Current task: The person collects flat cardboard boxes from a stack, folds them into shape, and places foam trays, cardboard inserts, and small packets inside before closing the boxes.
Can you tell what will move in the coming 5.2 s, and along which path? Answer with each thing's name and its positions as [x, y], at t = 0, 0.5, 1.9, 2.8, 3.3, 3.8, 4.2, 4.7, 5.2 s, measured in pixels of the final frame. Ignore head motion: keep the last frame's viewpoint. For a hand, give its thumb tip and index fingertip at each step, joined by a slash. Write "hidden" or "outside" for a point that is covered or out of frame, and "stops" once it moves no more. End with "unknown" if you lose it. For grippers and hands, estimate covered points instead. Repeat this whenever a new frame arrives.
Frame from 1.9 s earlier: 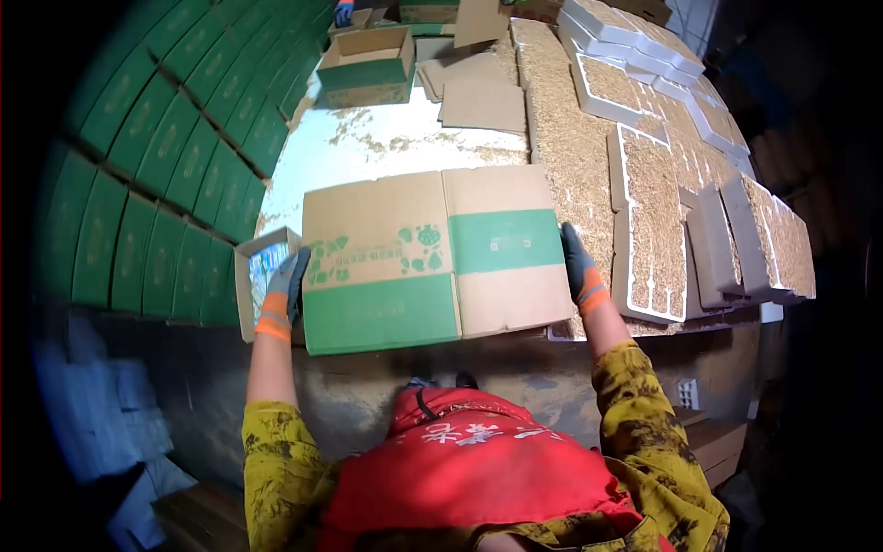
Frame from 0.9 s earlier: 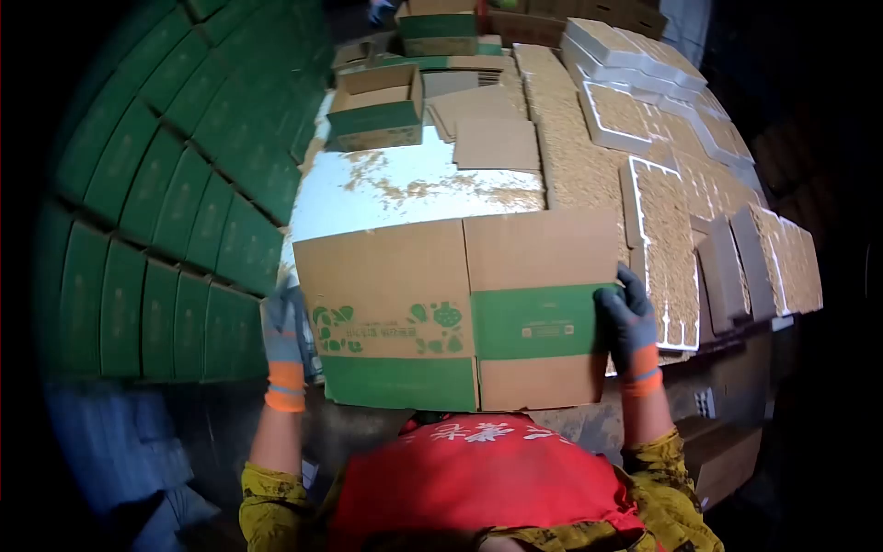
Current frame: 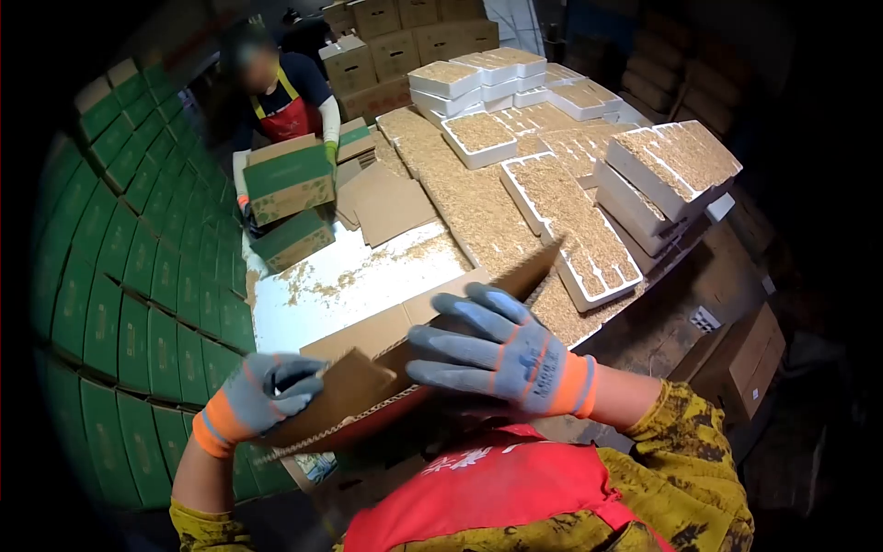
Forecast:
green and brown cardboard box: [414, 366] [338, 416] [256, 423] [256, 423] [256, 423] [256, 423] [256, 423] [432, 387] [441, 375]
stack of brown cardboard sheets: hidden hidden [382, 377] [389, 410] [393, 520] outside [338, 276] [428, 185] [428, 185]
left hand: [311, 398]/[322, 373] [240, 316]/[239, 297] [329, 473]/[336, 464] [362, 465]/[363, 454] outside/[442, 549] outside [372, 295]/[359, 283] [288, 366]/[275, 366] [333, 402]/[306, 393]
right hand: [459, 401]/[419, 367] [399, 283]/[383, 273] [378, 402]/[367, 393] [342, 453]/[335, 442] [358, 541]/[344, 531] outside [410, 226]/[416, 187] [488, 232]/[486, 215] [495, 315]/[499, 281]

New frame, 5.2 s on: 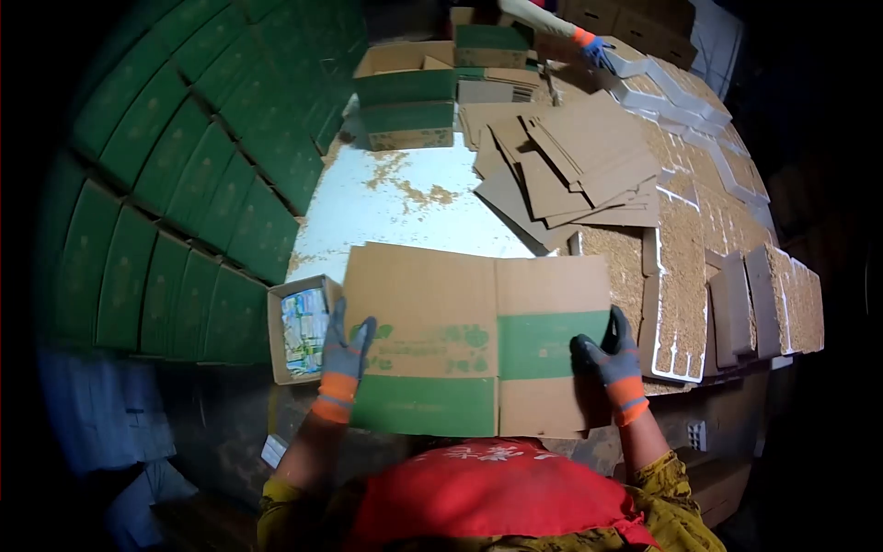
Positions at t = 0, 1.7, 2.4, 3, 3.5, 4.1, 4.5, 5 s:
green and brown cardboard box: [476, 342] hidden [462, 361] [397, 327] [417, 295] [439, 292] [398, 300] [472, 308]
white foam tray of husks: [676, 324] [676, 324] [676, 324] [676, 324] [670, 324] [646, 274] [454, 287] [470, 309]

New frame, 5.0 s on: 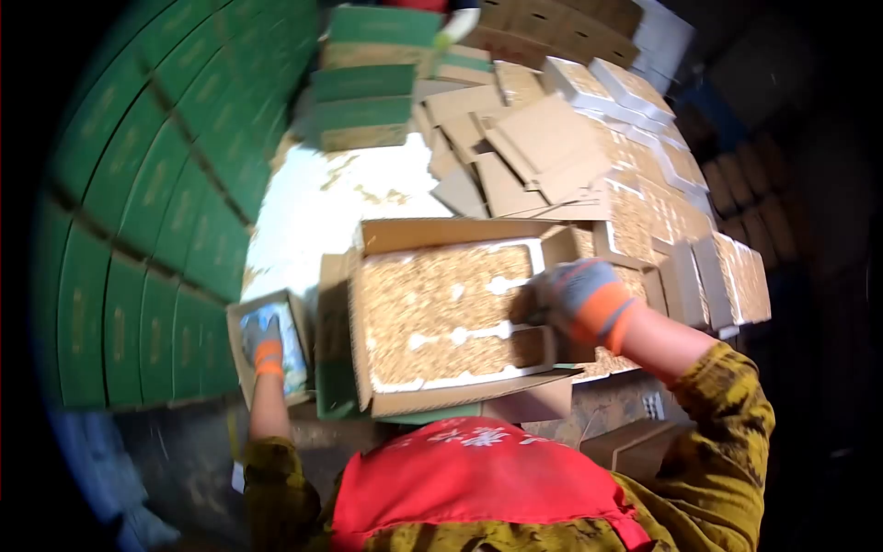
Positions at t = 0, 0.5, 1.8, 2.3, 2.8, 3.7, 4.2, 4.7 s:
green and brown cardboard box: [462, 315] [462, 315] [462, 315] [445, 313] [449, 316] [465, 316] [362, 174] [287, 216]
brown cardboard insert: hidden [554, 137] [551, 158] [547, 162] [504, 318] [472, 320] [340, 175] [282, 219]
left hand: [274, 319]/[258, 317] [269, 330]/[253, 328] [417, 344]/[432, 277] [356, 332]/[331, 291] [349, 313]/[344, 282] [425, 337]/[375, 294] [388, 315]/[330, 278] [385, 312]/[328, 278]
right hand: [546, 315]/[537, 306] [531, 162]/[556, 132] [555, 213]/[554, 193] [550, 212]/[533, 198] [571, 298]/[600, 234] [523, 311]/[524, 285] [402, 178]/[418, 173] [495, 239]/[515, 214]

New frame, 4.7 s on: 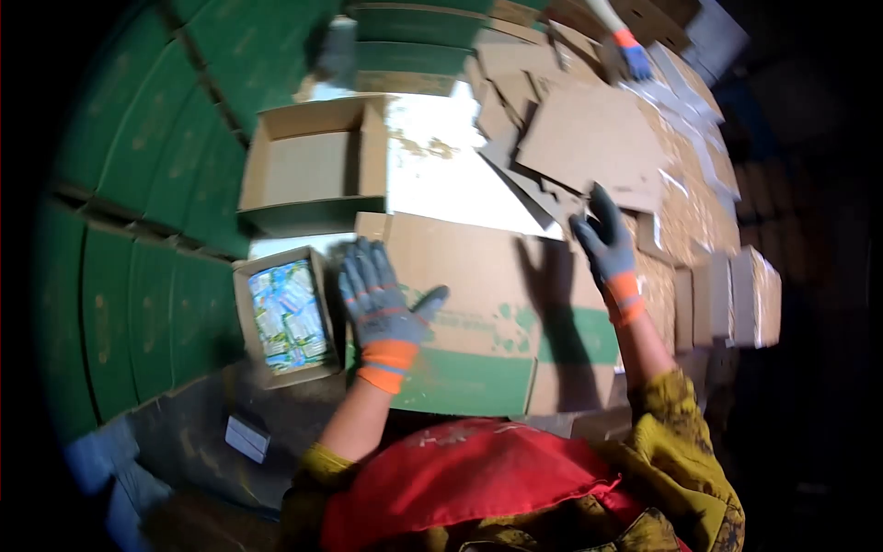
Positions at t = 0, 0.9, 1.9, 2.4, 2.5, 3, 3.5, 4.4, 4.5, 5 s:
green and brown cardboard box: [483, 317] [593, 379] [548, 321] [522, 364] [524, 358] [530, 380] [479, 343] [539, 330] [543, 334] [509, 323]
white foam tray of husks: hidden hidden hidden hidden hidden [758, 292] [676, 214] [726, 324] [713, 318] [648, 322]
left hand: [441, 290]/[375, 244] [554, 426]/[553, 382] [531, 253]/[532, 297] [474, 384]/[442, 332] [467, 382]/[475, 344] [454, 354]/[461, 302] [441, 298]/[418, 267] [484, 280]/[447, 234] [493, 267]/[464, 230] [461, 263]/[464, 236]
right hand: [573, 223]/[592, 197] [696, 384]/[759, 336] [638, 394]/[649, 353] [664, 383]/[654, 352] [660, 314]/[631, 297] [618, 461]/[631, 436] [679, 232]/[667, 229] [743, 396]/[736, 370] [745, 409]/[737, 383] [739, 390]/[729, 351]

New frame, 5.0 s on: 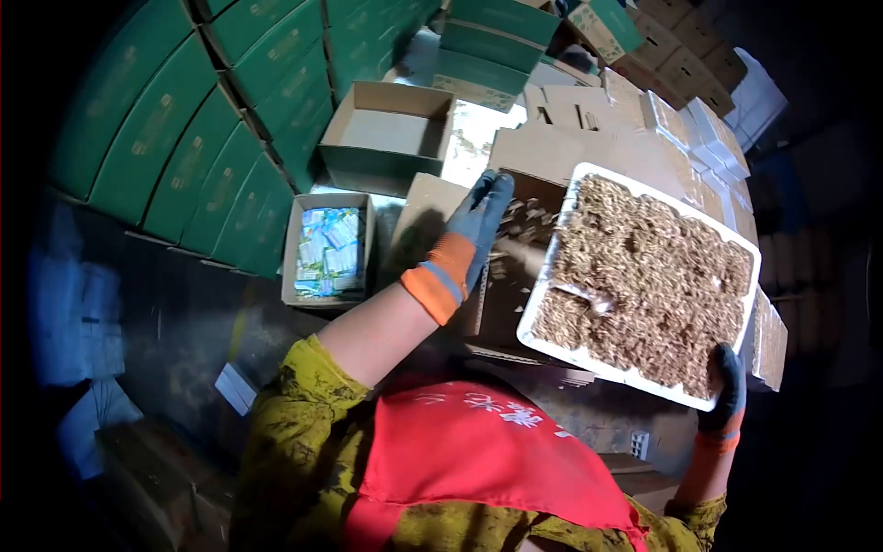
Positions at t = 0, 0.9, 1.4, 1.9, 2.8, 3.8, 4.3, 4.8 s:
green and brown cardboard box: [524, 269] [554, 297] [550, 295] [550, 295] [568, 297] [589, 193] [436, 114] [414, 99]
white foam tray of husks: [642, 283] [570, 291] [537, 298] [537, 298] [537, 298] hidden hidden hidden
brown cardboard insert: hidden hidden [603, 162] [584, 175] [563, 294] [452, 150] [420, 115] [407, 97]
small colorful packet: hidden hidden hidden [317, 241] [454, 248] hidden hidden hidden
left hand: [498, 184]/[502, 178] [496, 197]/[501, 191] [318, 232]/[314, 228] [335, 239]/[317, 242] [474, 257]/[488, 227] [390, 147]/[393, 126] [319, 141]/[346, 141] [350, 170]/[351, 157]
right hand: [726, 352]/[718, 324] [650, 323]/[656, 305] [612, 182]/[619, 155] [632, 176]/[622, 163] [610, 350]/[598, 336] [636, 226]/[618, 213] [475, 119]/[484, 114] [573, 169]/[585, 161]

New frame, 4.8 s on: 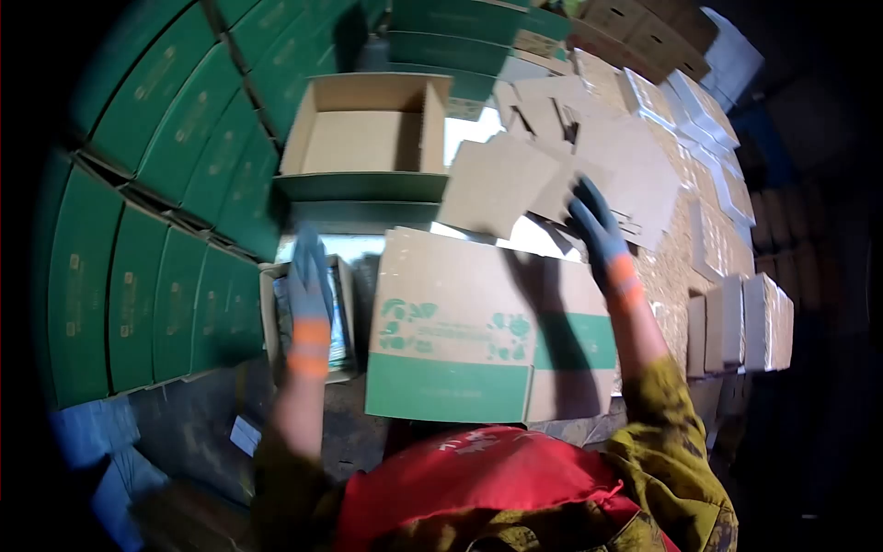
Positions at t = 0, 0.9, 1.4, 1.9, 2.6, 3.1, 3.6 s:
green and brown cardboard box: [490, 328] [612, 443] [614, 508] [537, 460] [524, 451] [565, 446] [554, 377]
left hand: [307, 251]/[306, 229] [554, 429]/[551, 389] [543, 458]/[528, 415] [561, 390]/[524, 359] [460, 386]/[355, 328] [497, 449]/[503, 419] [454, 322]/[459, 288]
right hand: [570, 205]/[580, 185] [681, 401]/[749, 350] [698, 487]/[719, 484] [623, 516]/[639, 483] [631, 451]/[658, 405] [693, 403]/[677, 354] [613, 456]/[647, 414]

